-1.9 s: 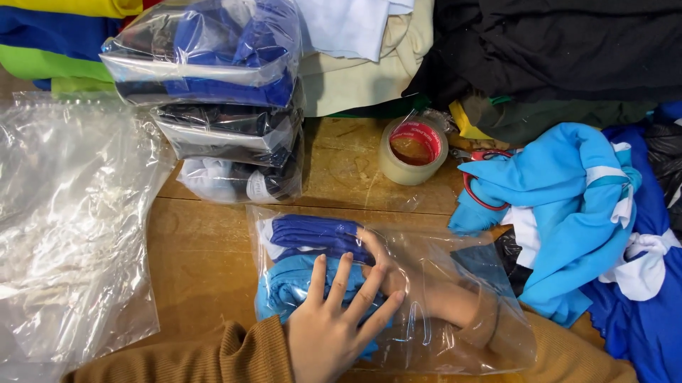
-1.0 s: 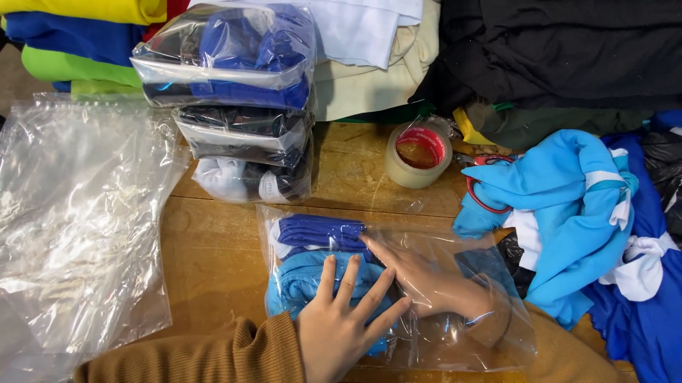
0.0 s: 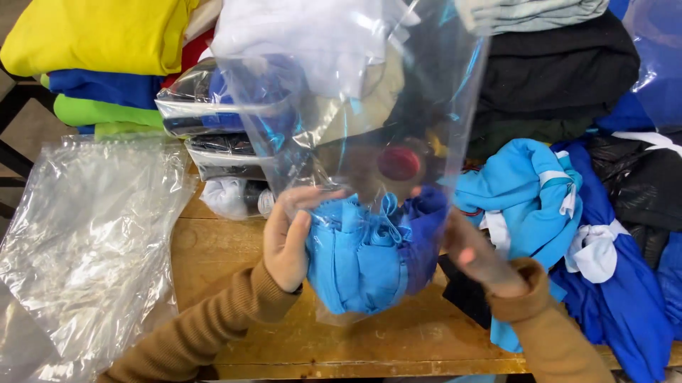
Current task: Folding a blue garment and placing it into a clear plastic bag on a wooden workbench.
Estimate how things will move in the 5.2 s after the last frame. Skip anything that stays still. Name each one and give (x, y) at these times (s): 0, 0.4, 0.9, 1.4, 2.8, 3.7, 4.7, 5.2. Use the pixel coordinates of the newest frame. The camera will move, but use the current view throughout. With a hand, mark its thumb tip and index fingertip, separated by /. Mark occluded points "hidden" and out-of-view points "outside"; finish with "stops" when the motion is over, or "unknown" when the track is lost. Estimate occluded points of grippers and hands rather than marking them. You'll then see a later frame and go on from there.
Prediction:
clear plastic bag with folded blue garments: (371, 221) (377, 230) (364, 226) (284, 220) (281, 215) (254, 208) (261, 211) (265, 213)
strip of clear tape: hidden hidden hidden hidden hidden hidden (398, 241) (407, 228)
left hand: (306, 208)/(323, 191) (353, 238)/(327, 183) (325, 215)/(333, 209) (241, 213)/(244, 211) (228, 202)/(240, 202) (169, 185)/(194, 204) (184, 191)/(203, 202) (190, 197)/(202, 207)
right hand: (457, 234)/(435, 181) (412, 245)/(416, 231) (420, 262)/(400, 225) (398, 233)/(392, 217) (407, 203)/(380, 213) (424, 240)/(406, 251) (393, 252)/(394, 252) (383, 267)/(420, 218)

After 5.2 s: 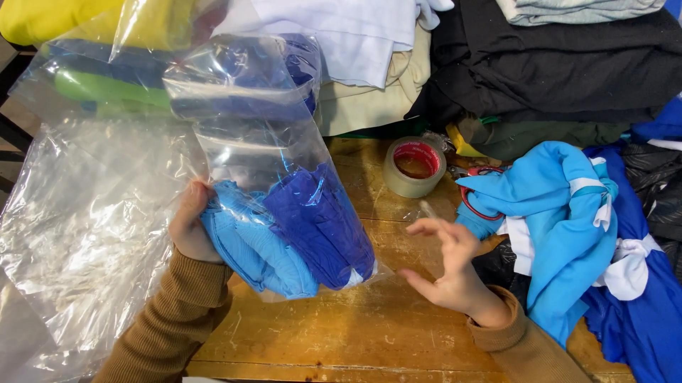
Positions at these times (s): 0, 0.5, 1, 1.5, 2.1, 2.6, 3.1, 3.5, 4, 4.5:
clear plastic bag with folded blue garments: (275, 206) (283, 214) (289, 222) (293, 238) (348, 251) (407, 201) (378, 189) (375, 189) (380, 190) (385, 186)
strip of clear tape: (426, 232) (401, 311) (390, 318) (403, 335) hidden hidden (450, 225) (439, 200) hidden hidden
left hand: (197, 186)/(209, 197) (207, 183)/(220, 210) (222, 190)/(232, 187) (231, 203)/(248, 208) (305, 216)/(306, 205) (382, 147)/(380, 141) (351, 173)/(345, 155) (380, 291)/(340, 193) (380, 276)/(341, 190) (376, 280)/(342, 190)
right hand: (398, 270)/(443, 222) (388, 300)/(414, 316) (405, 320)/(389, 302) (409, 344)/(388, 301) (396, 305)/(414, 238) (387, 292)/(433, 295) (385, 284)/(446, 236) (373, 281)/(436, 202) (394, 267)/(455, 218) (383, 299)/(385, 300)

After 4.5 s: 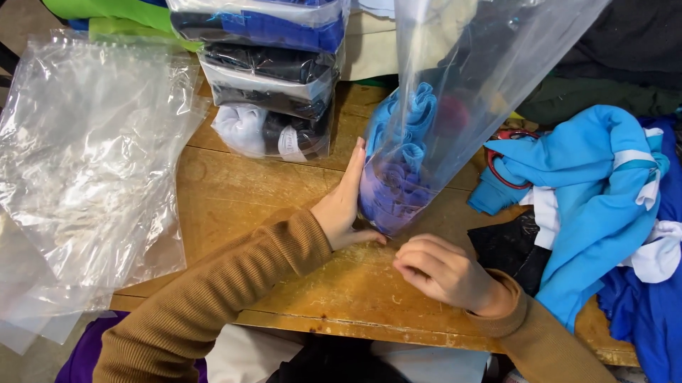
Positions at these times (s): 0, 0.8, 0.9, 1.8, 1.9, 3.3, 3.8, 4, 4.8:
strip of clear tape: hidden (393, 246) (392, 246) (430, 254) (421, 259) (390, 244) (401, 254) (400, 260) (424, 254)
right hand: (395, 264)/(397, 264) (400, 251)/(399, 257) (401, 251)/(399, 256) (415, 246)/(432, 253) (409, 252)/(426, 255) (395, 254)/(397, 246) (398, 259)/(410, 262) (396, 270)/(405, 263) (416, 258)/(446, 265)

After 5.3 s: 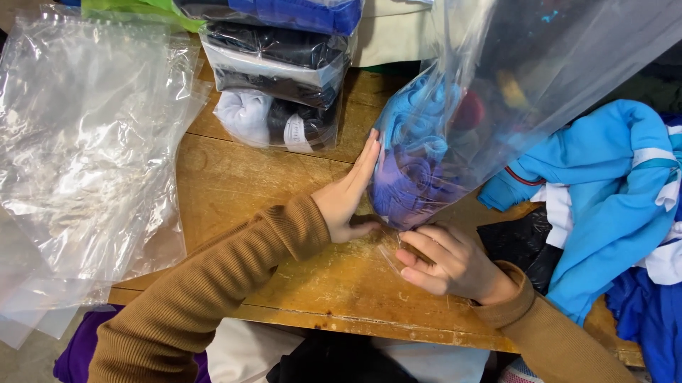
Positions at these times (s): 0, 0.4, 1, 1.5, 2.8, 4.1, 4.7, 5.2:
clear plastic bag with folded blue garments: (428, 138) (429, 140) (431, 140) (424, 139) (453, 144) stops
strip of clear tape: (390, 259) (376, 257) (380, 253) (384, 254) (402, 237) (397, 230) (396, 227) hidden
left hand: (377, 227)/(378, 142) (380, 226)/(376, 141) (377, 223)/(382, 142) (381, 235)/(378, 145) (405, 231)/(405, 153) (400, 226)/(401, 152) (398, 224)/(398, 151) (398, 241)/(398, 151)
right hand: (400, 255)/(400, 268) (402, 253)/(382, 273) (400, 248)/(383, 266) (401, 248)/(386, 267) (402, 244)/(405, 243) (403, 238)/(403, 240) (408, 232)/(413, 226) (406, 234)/(439, 223)

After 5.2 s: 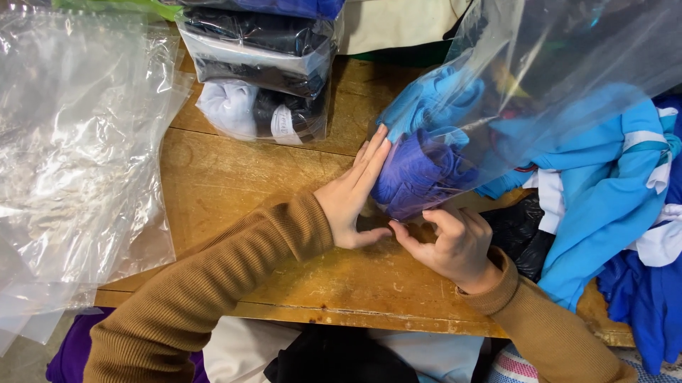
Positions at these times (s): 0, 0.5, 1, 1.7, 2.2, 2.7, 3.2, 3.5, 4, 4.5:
left hand: (393, 232)/(391, 139) (401, 224)/(391, 140) (405, 217)/(384, 137) (390, 215)/(379, 142) (398, 223)/(384, 147) stops
right hand: (401, 224)/(434, 212) (411, 213)/(443, 214) (422, 216)/(446, 196) (401, 225)/(449, 199) (407, 227)/(423, 220) (407, 218)/(411, 220) (409, 218)/(418, 216) (407, 217)/(412, 218) (406, 218)/(406, 223) (401, 219)/(413, 215)

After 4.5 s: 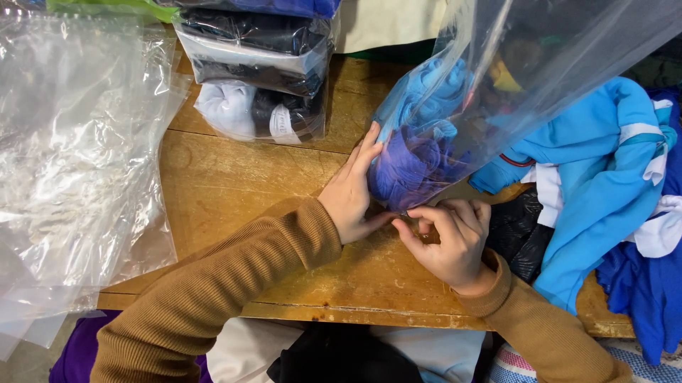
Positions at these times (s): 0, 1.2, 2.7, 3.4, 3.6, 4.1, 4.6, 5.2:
clear plastic bag with folded blue garments: (433, 126) (439, 126) (439, 122) (438, 125) (434, 125) (433, 125) (414, 126) (366, 107)
left hand: (400, 215)/(383, 145) (397, 218)/(389, 145) (410, 222)/(388, 141) (414, 223)/(390, 144) (414, 213)/(389, 144) (413, 227)/(389, 139) (404, 221)/(366, 146) (375, 201)/(324, 136)
right hand: (401, 215)/(413, 212) (410, 217)/(410, 220) (412, 215)/(414, 212) (421, 205)/(460, 195) (430, 209)/(459, 196) (437, 205)/(469, 172) (421, 214)/(434, 159) (433, 184)/(432, 155)

